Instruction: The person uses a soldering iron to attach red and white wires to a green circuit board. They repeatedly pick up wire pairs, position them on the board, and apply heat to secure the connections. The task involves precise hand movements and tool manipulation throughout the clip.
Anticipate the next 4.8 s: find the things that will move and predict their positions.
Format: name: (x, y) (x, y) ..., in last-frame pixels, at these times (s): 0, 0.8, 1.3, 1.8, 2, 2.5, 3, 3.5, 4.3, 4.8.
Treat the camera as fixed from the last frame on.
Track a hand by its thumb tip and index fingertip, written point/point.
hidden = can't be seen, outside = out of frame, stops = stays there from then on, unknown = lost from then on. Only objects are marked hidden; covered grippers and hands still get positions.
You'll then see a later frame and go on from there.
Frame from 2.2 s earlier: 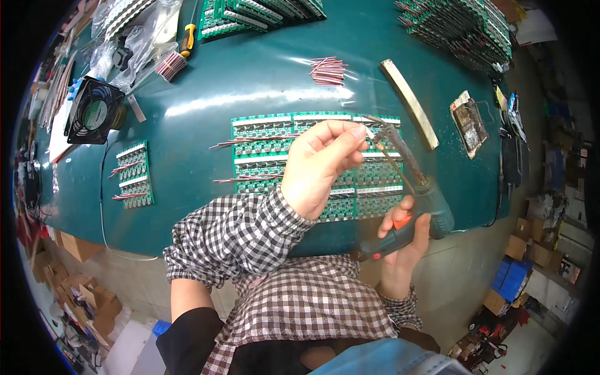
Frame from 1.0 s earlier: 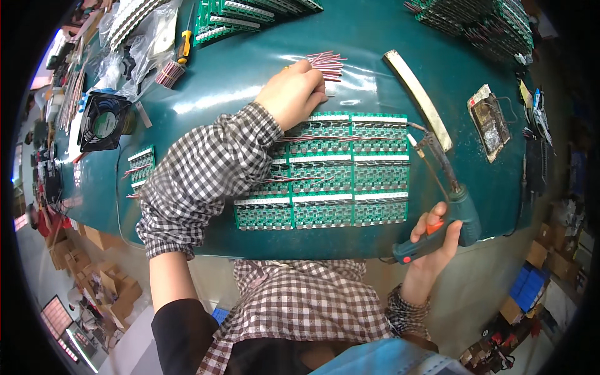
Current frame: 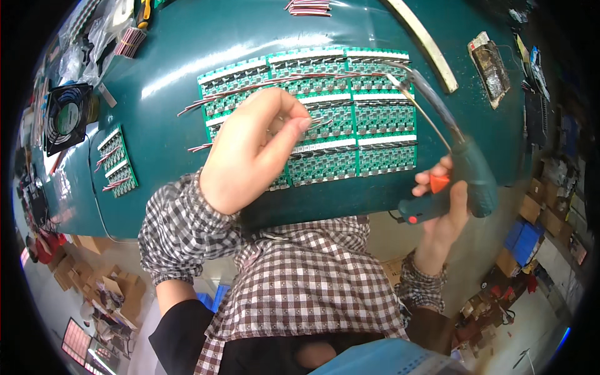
teal soldering gun with orange trigger: (465, 154) (464, 183) (451, 183) (440, 182) (438, 181) (436, 179) (432, 178) (430, 176) (435, 180) (433, 181)
short red and white wire pair: (314, 122) hidden hidden hidden hidden hidden hidden (340, 118) stops
left hand: (303, 125)/(301, 122) (329, 122)/(326, 120) stops
right hand: (462, 185)/(445, 154) (458, 213)/(448, 183) (446, 212)/(438, 186) (430, 215)/(427, 195) (430, 212)/(428, 187) (427, 210)/(424, 190) (419, 211)/(421, 195) (415, 211)/(420, 196) (425, 209)/(424, 194) (424, 212)/(423, 191)

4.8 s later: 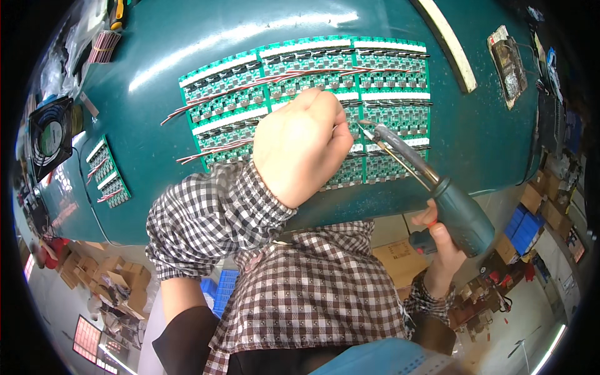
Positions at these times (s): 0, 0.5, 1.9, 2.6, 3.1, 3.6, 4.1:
right hand: (434, 226)/(434, 198) (426, 223)/(429, 211) (429, 226)/(435, 204) (430, 227)/(430, 199) (420, 228)/(428, 209) (420, 227)/(430, 204) (427, 227)/(430, 200)

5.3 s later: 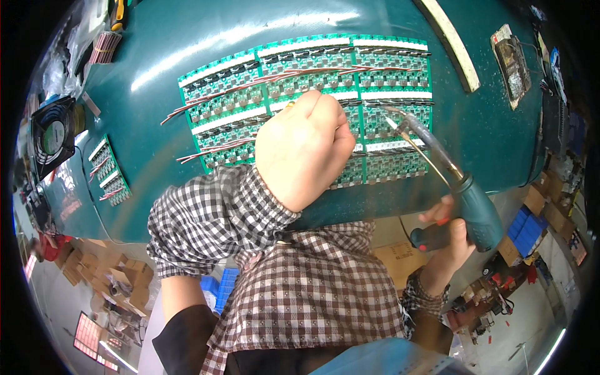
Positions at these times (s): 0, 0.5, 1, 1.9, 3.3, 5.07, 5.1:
teal soldering gun with orange trigger: (467, 189) (542, 206) (528, 182) (460, 183) (489, 143) (492, 191) (492, 192)
left hand: (336, 126)/(334, 122) (326, 141)/(327, 122) (357, 156)/(362, 133) (369, 104)/(378, 106) (217, 40)/(217, 33) (350, 121)/(345, 117) (349, 120)/(345, 116)
right hand: (458, 220)/(447, 195) (531, 223)/(525, 197) (522, 199)/(513, 177) (457, 218)/(428, 184) (494, 163)/(471, 145) (490, 224)/(476, 186) (489, 224)/(475, 187)

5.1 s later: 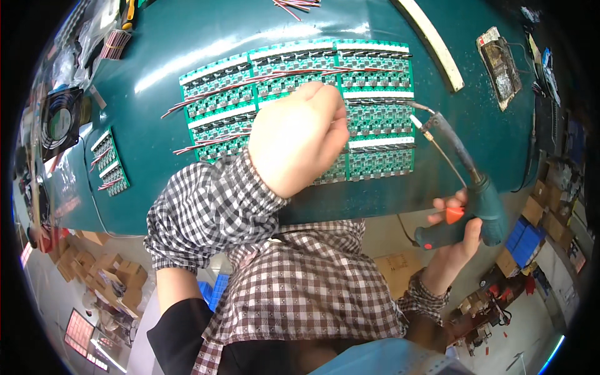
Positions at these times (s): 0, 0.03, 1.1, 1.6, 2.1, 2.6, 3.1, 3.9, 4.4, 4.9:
teal soldering gun with orange trigger: (481, 190) (481, 190) (449, 190) (442, 187) (439, 186) (438, 186) (438, 188) (441, 188) (445, 190) (439, 190)
right hand: (480, 223)/(464, 187) (478, 223)/(464, 188) (438, 221)/(437, 195) (427, 220)/(433, 193) (421, 218)/(428, 195) (421, 218)/(429, 196) (421, 220)/(430, 199) (424, 221)/(431, 197) (430, 222)/(435, 196) (423, 221)/(430, 199)

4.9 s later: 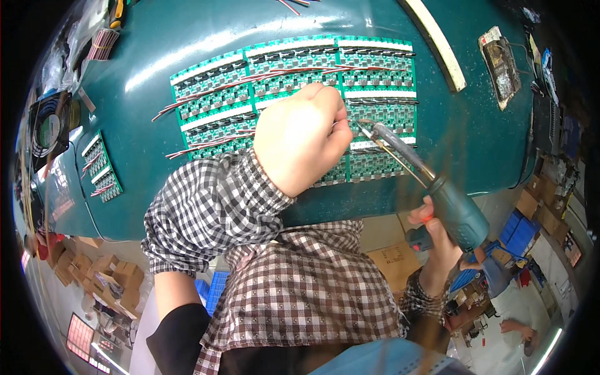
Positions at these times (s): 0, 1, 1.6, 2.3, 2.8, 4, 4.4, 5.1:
teal soldering gun with orange trigger: (440, 189) (437, 187) (437, 187) (441, 190) (437, 188) (441, 190) (467, 183) (477, 163)
short red and white wire pair: (345, 120) (348, 118) (348, 119) (349, 119) hidden (350, 118) (342, 122) (324, 127)
right hand: (424, 220)/(430, 198) (420, 218)/(430, 196) (425, 217)/(428, 195) (423, 220)/(434, 194) (421, 220)/(430, 198) (423, 220)/(431, 200) (462, 211)/(450, 187) (479, 186)/(457, 164)

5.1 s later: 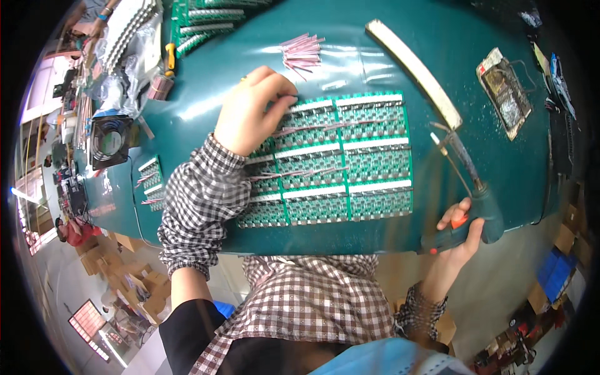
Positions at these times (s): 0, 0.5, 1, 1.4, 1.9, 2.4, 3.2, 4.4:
teal soldering gun with orange trigger: (482, 198) (476, 190) (483, 189) (480, 185) (483, 190) (487, 196) (443, 182) (478, 212)
short red and white wire pair: hidden hidden (309, 65) (312, 89) (337, 117) (344, 176) (385, 221) (346, 161)
left hand: (287, 100)/(288, 91) (299, 77)/(294, 72) (306, 75)/(299, 67) (301, 90)/(306, 83) (323, 119)/(333, 124) (331, 177)/(336, 167) (366, 236)/(378, 228) (340, 162)/(333, 156)
right hand: (483, 221)/(463, 201) (476, 207)/(461, 194) (483, 200)/(465, 190) (483, 199)/(465, 189) (486, 210)/(466, 194) (489, 216)/(468, 197) (393, 216)/(416, 189) (470, 240)/(466, 210)

